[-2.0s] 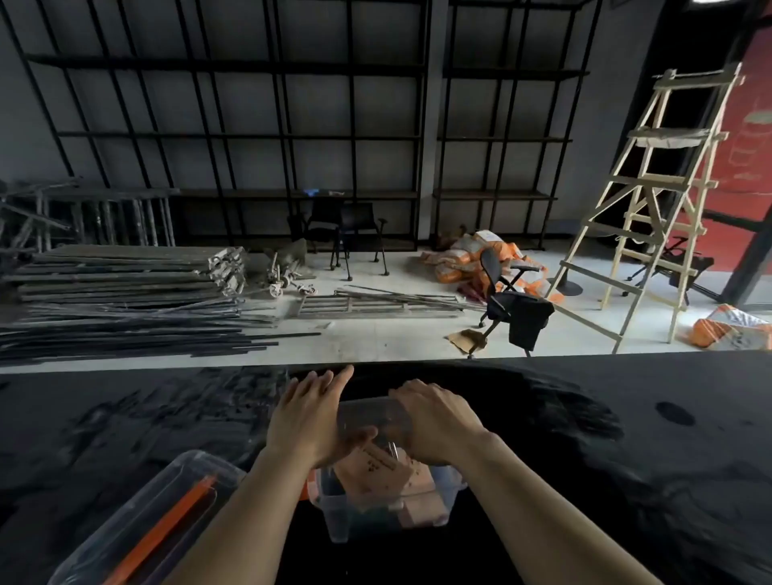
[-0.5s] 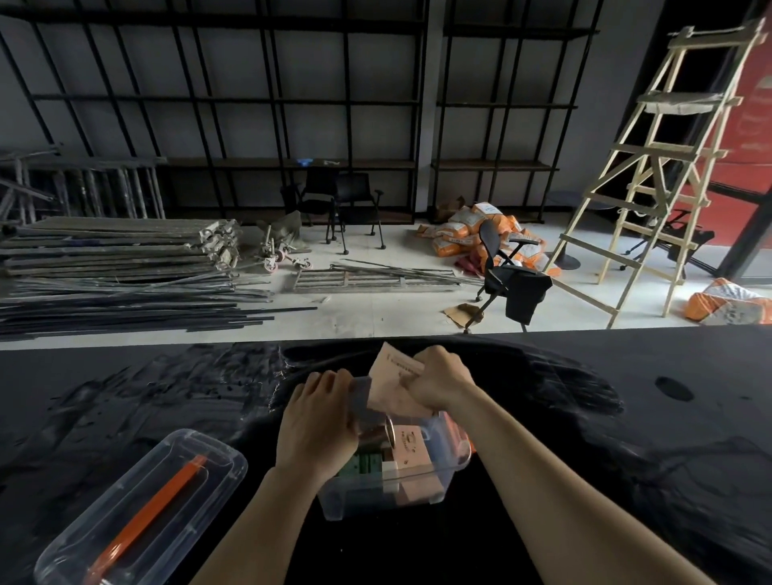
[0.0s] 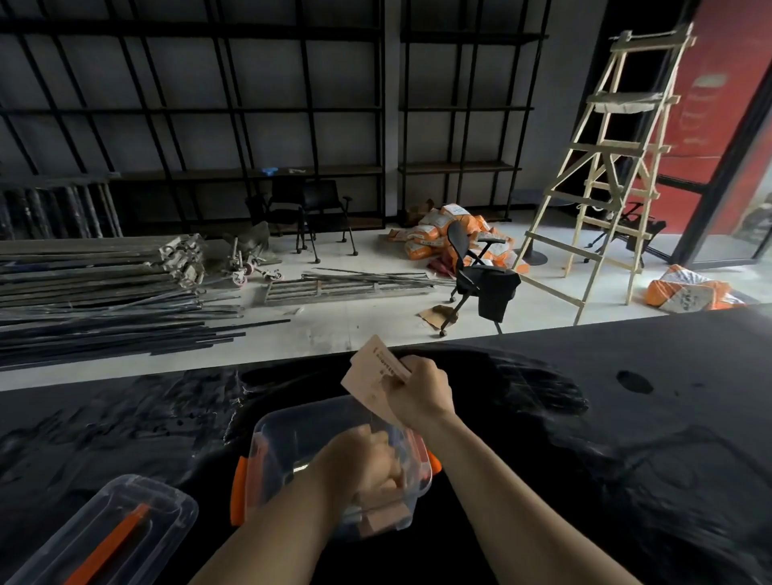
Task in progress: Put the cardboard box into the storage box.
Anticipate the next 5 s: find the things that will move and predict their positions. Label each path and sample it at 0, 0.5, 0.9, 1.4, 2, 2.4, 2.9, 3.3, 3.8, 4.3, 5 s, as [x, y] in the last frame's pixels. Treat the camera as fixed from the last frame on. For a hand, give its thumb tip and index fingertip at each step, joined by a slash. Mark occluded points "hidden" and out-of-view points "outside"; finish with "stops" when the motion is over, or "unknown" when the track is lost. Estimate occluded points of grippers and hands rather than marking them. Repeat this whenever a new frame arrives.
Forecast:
flat brown cardboard packets: [375, 379] [378, 381] [387, 355] [328, 358] [324, 351] [318, 345] [304, 367] [291, 369] [305, 373] [350, 387] [380, 468]
left hand: [375, 484]/[391, 475] [364, 498]/[397, 470] [367, 441]/[382, 430] [294, 354]/[277, 340] [319, 364]/[304, 371] [299, 336]/[308, 347] [306, 317]/[304, 293] [299, 312]/[315, 325] [300, 299]/[310, 321] [351, 390]/[342, 381] [374, 464]/[375, 461]
right hand: [393, 379]/[387, 376] [393, 383]/[391, 376] [406, 359]/[394, 362] [366, 363]/[355, 359] [346, 354]/[338, 350] [328, 366]/[313, 363] [294, 381]/[302, 357] [282, 414]/[282, 394] [306, 370]/[302, 374] [347, 382]/[353, 389] [375, 403]/[371, 394]

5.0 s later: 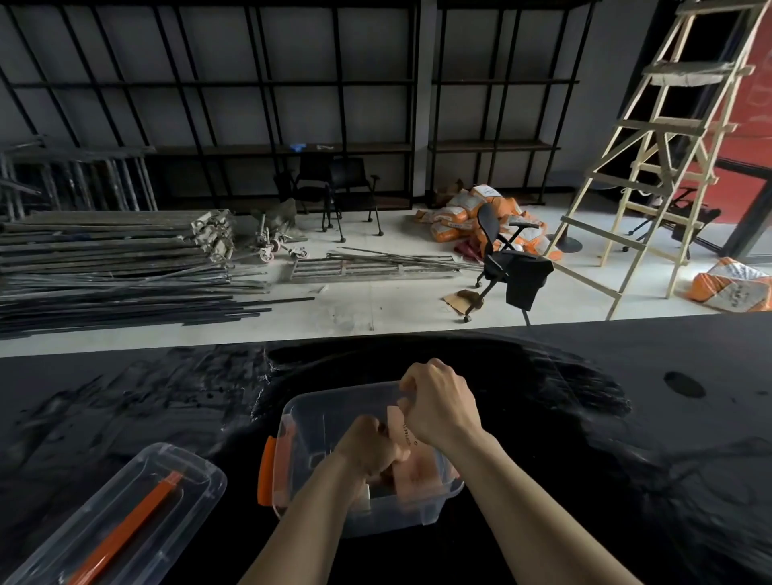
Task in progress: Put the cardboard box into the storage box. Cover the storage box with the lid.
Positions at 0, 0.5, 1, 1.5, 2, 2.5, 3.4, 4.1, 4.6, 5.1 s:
clear lid with orange handle: [124, 525] [124, 525] [124, 525] [124, 525] [124, 525] [124, 525] [124, 525] [124, 525] [124, 525] [77, 563]
flat brown cardboard packets: [411, 458] [408, 460] [413, 473] [413, 480] [411, 481] [401, 481] stops
small glass jar: [339, 456] [339, 456] [339, 456] [345, 457] [350, 457] [353, 458] [340, 443] [323, 442] stops
left hand: [404, 453]/[404, 450] [394, 451]/[382, 430] [405, 472]/[390, 442] [391, 465]/[400, 436] [396, 488]/[389, 441] [344, 443]/[368, 427] [318, 422]/[326, 420] [283, 422]/[312, 406] [272, 417]/[292, 402] [10, 558]/outside
right hand: [407, 391]/[403, 381] [405, 387]/[402, 380] [407, 390]/[403, 384] [412, 421]/[410, 357] [400, 399]/[408, 358] [378, 388]/[374, 393] [386, 470]/[379, 465] [364, 464]/[351, 474] [338, 437]/[333, 450] [148, 463]/[167, 454]

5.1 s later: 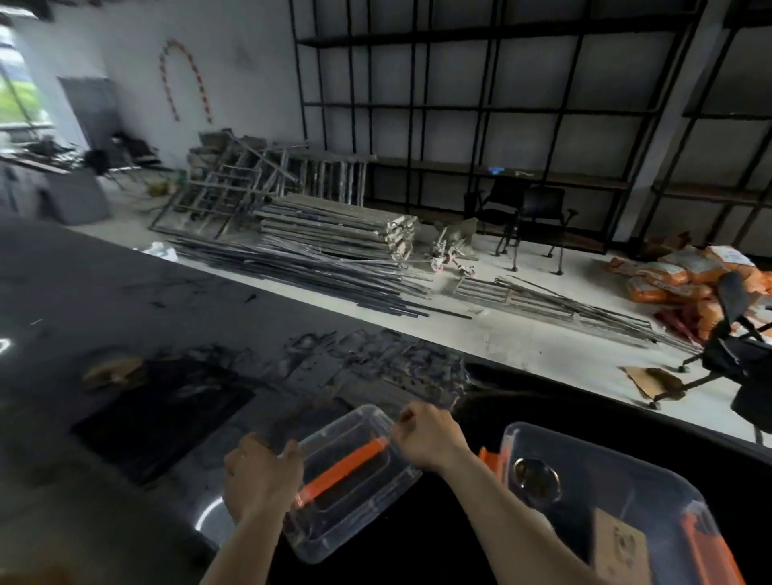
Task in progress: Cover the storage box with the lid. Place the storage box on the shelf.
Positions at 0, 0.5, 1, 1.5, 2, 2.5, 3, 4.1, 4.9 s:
clear plastic storage box with orange latches: [603, 513] [603, 513] [603, 513] [603, 513] [603, 513] [603, 567] [616, 575] [761, 539] hidden
clear lid with orange handle: [344, 479] [343, 480] [454, 369] [593, 470] [589, 502] [580, 501] [587, 504] [714, 451] hidden
left hand: [291, 445]/[256, 449] [279, 465]/[276, 488] [402, 332]/[386, 337] [538, 420]/[513, 404] [531, 455]/[512, 442] [525, 466]/[470, 435] [537, 449]/[520, 485] [680, 436]/[639, 401] unknown
right hand: [391, 424]/[398, 422] [383, 452]/[397, 438] [538, 366]/[547, 367] [736, 487]/[737, 526] [729, 530]/[731, 547] [714, 535]/[764, 555] [726, 548]/[720, 564] outside unknown

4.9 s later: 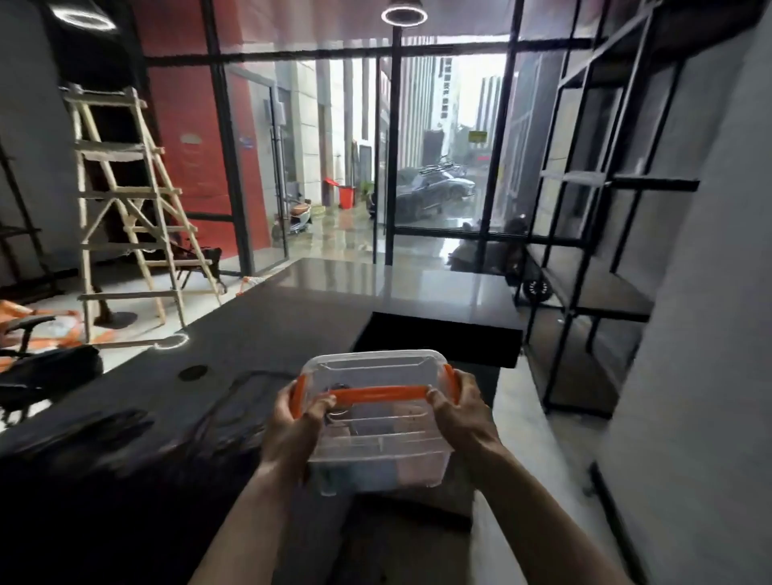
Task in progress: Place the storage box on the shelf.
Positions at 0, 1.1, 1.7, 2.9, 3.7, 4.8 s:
clear plastic storage box with orange latches: [379, 446] [672, 509] [601, 397] [538, 272] [534, 244] [586, 263]
clear lid with orange handle: [378, 399] [669, 472] [603, 374] [538, 264] [534, 238] [591, 254]
left hand: [339, 393]/[309, 376] [633, 460]/[592, 434] [578, 366]/[552, 353] [530, 257]/[516, 260] [530, 233]/[521, 235] [587, 253]/[590, 251]
right hand: [427, 385]/[448, 368] [730, 479]/[745, 468] [640, 375]/[655, 371] [554, 262]/[559, 260] [546, 237]/[551, 238] [597, 253]/[605, 257]

